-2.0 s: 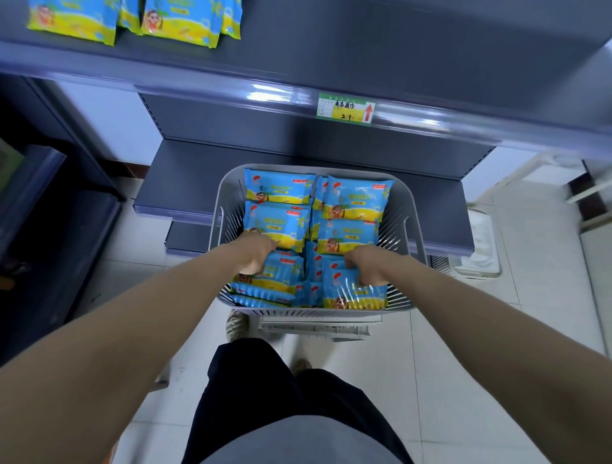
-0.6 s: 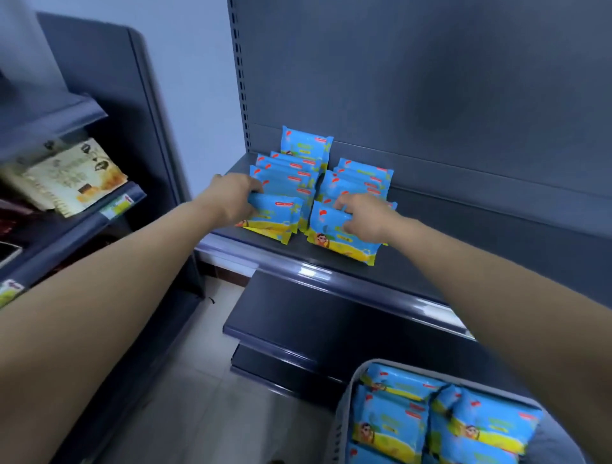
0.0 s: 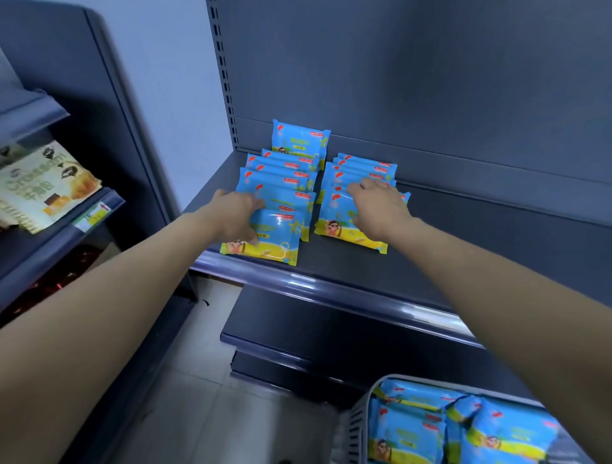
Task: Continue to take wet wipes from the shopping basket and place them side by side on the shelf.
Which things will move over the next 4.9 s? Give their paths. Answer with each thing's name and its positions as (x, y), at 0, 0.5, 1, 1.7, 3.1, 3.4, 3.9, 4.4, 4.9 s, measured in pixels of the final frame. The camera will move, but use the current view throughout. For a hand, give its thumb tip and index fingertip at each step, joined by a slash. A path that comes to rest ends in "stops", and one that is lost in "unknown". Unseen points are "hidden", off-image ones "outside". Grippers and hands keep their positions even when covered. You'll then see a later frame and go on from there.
blue wet wipes pack: (350, 223) (371, 240) stops
blue wet wipes pack: (419, 394) (419, 394) (419, 394) (419, 394) (462, 258) (456, 232) (442, 213) (444, 193) (443, 209)
blue wet wipes pack: (512, 432) (512, 432) (512, 432) (512, 432) (521, 235) (484, 199) (441, 177) stops
left hand: (258, 240)/(262, 210) (268, 223)/(272, 189) (409, 307)/(419, 270) (445, 433)/(445, 398) (451, 258)/(451, 247) (447, 226)/(448, 215) (449, 204)/(443, 194) (443, 178)/(443, 166) (453, 190)/(457, 166)
right hand: (361, 211)/(351, 187) (372, 221)/(366, 198) (470, 316)/(466, 287) (539, 454)/(521, 413) (539, 239)/(532, 215) (503, 195)/(490, 182) (457, 173)/(453, 164) (489, 153)/(478, 145) (496, 183)/(490, 167)

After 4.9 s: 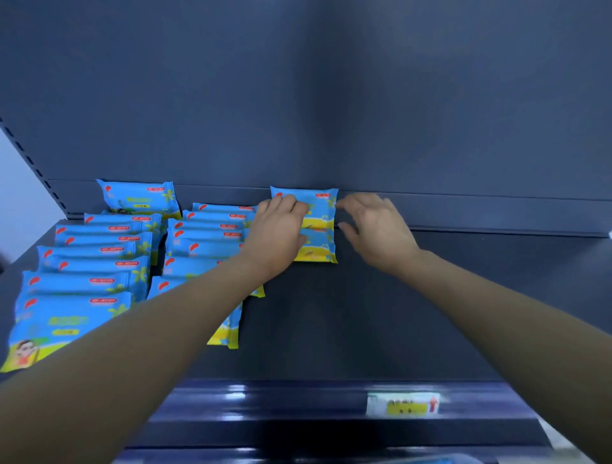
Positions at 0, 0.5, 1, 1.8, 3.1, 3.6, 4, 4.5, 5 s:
blue wet wipes pack: outside outside outside outside (316, 288) (308, 262) (312, 275) stops
blue wet wipes pack: outside outside outside outside (312, 241) stops
left hand: (306, 232)/(306, 204) (363, 449)/(356, 406) outside outside (309, 288)/(306, 269) (301, 252)/(297, 229) (316, 254)/(313, 224) (421, 360)/(397, 292) outside
right hand: (343, 219)/(336, 200) (405, 424)/(388, 389) outside outside (330, 241)/(324, 223) (345, 215)/(334, 202) (363, 235)/(354, 209) (464, 343)/(455, 281) outside

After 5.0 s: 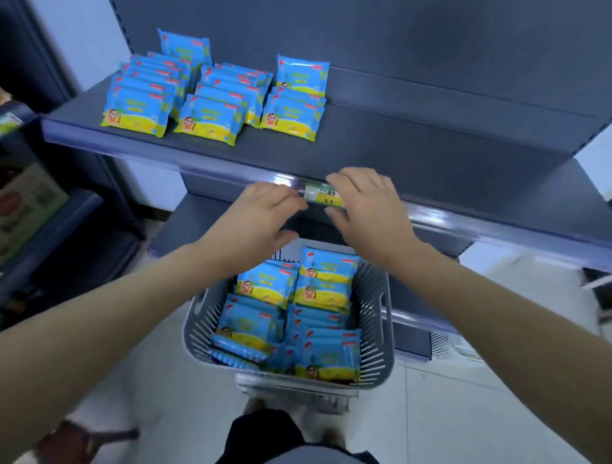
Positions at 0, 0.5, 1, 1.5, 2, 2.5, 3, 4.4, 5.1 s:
blue wet wipes pack: (247, 325) (247, 325) (253, 330) (249, 334) (277, 192) (269, 132) (278, 130) (280, 137) (280, 137)
blue wet wipes pack: (328, 357) (328, 357) (330, 355) (326, 324) (324, 157) (294, 116) stops
left hand: (291, 236)/(298, 206) (245, 338)/(255, 314) (231, 353)/(240, 333) (240, 319)/(245, 310) (254, 182)/(258, 177) (252, 117)/(254, 114) (272, 116)/(275, 98) (298, 246)/(307, 212) (250, 325)/(257, 300)
right hand: (332, 214)/(333, 186) (322, 340)/(312, 319) (339, 355)/(334, 341) (336, 317)/(331, 300) (337, 151)/(337, 144) (299, 116)/(307, 106) (315, 98)/(314, 89) (333, 232)/(331, 204) (333, 347)/(328, 332)

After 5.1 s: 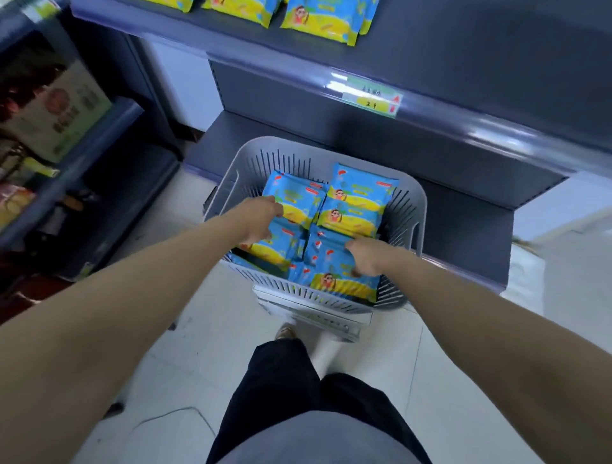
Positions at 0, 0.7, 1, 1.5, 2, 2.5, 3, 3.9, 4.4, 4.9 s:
blue wet wipes pack: (273, 244) (270, 248) (293, 166) (292, 9) (313, 14) (322, 20) stops
blue wet wipes pack: (344, 275) (347, 216) (359, 89) (347, 13) outside (362, 13) stops
blue wet wipes pack: (362, 188) (362, 188) (362, 188) (362, 188) (362, 188) (362, 188) (362, 188) (362, 188) (343, 184) (344, 135)
left hand: (270, 233)/(279, 211) (254, 240)/(263, 232) (278, 149)/(281, 141) outside outside outside outside (305, 186)/(310, 162) (282, 193)/(291, 174) (283, 183)/(291, 179)
right hand: (352, 269)/(349, 255) (357, 215)/(363, 207) (372, 81)/(380, 64) (349, 0)/outside outside outside outside (373, 195)/(371, 169) (369, 177)/(360, 163) (370, 127)/(364, 113)

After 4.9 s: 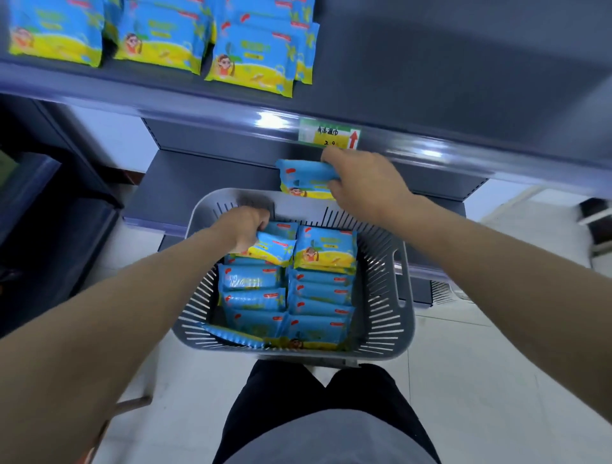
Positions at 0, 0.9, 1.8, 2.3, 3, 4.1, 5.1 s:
blue wet wipes pack: (265, 249) (383, 45) (365, 6) (350, 32) stops
blue wet wipes pack: (309, 179) outside outside stops
blue wet wipes pack: (280, 231) (280, 231) (280, 231) (280, 231) (280, 231) (274, 242) (271, 244)
left hand: (250, 234)/(257, 228) (380, 25)/(387, 13) outside outside (290, 219)/(291, 198) (249, 248)/(256, 222) (252, 239)/(258, 219)
right hand: (337, 171)/(327, 157) outside outside outside (337, 208)/(329, 191) (328, 252)/(339, 230) (358, 229)/(341, 216)

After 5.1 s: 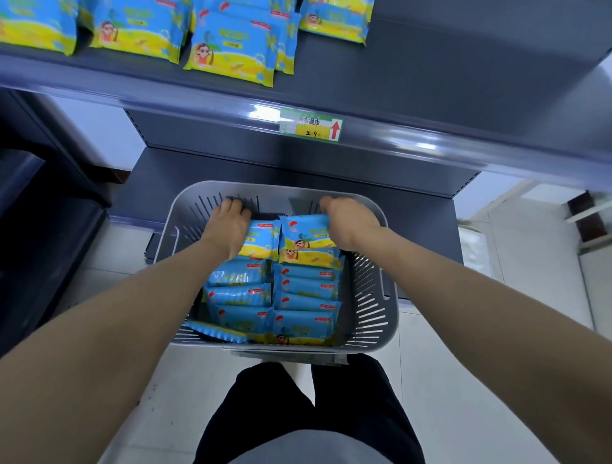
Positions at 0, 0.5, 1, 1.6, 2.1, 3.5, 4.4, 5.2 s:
blue wet wipes pack: (256, 239) (259, 175) (328, 31) (343, 18) (343, 28) (334, 35) stops
blue wet wipes pack: (309, 232) (337, 126) (376, 30) (350, 2) (349, 9) stops
blue wet wipes pack: (237, 273) (237, 273) (237, 273) (237, 273) (237, 273) (237, 273) (242, 272) (232, 224)
blue wet wipes pack: (311, 256) (311, 256) (311, 256) (311, 256) (311, 256) (311, 256) (308, 255) (307, 162)
left hand: (237, 234)/(242, 213) (251, 176)/(244, 158) (320, 32)/(318, 9) (341, 8)/outside (340, 7)/outside (275, 234)/(276, 208) (227, 270)/(232, 251) (225, 223)/(221, 203)
right hand: (341, 221)/(326, 209) (378, 109)/(364, 100) (408, 7)/(398, 1) outside outside (318, 224)/(320, 209) (310, 259)/(322, 228) (327, 145)/(309, 138)

